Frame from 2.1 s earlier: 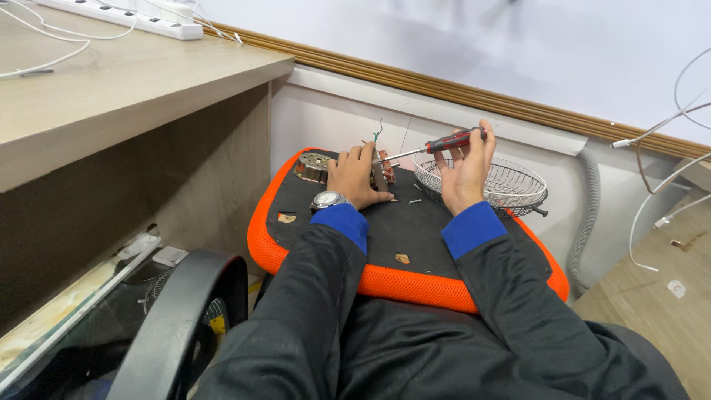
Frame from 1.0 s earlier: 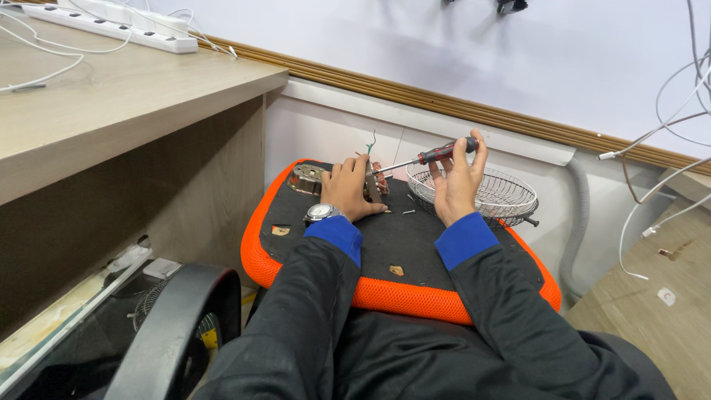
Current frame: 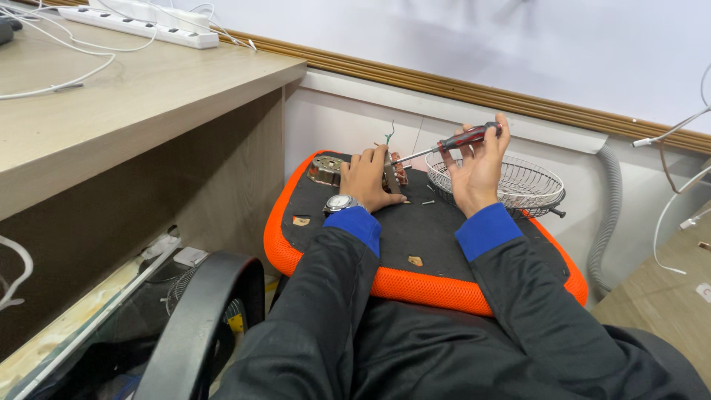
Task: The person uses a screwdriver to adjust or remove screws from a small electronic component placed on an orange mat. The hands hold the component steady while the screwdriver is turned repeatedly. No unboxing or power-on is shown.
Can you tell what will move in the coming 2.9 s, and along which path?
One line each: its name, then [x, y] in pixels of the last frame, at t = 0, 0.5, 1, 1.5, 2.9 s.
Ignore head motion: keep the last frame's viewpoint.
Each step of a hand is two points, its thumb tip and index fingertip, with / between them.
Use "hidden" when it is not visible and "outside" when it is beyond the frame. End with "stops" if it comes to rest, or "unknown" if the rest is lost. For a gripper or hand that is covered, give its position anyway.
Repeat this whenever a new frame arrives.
right hand: [493, 133]/[497, 119] [478, 130]/[498, 115] [488, 135]/[499, 120] stops

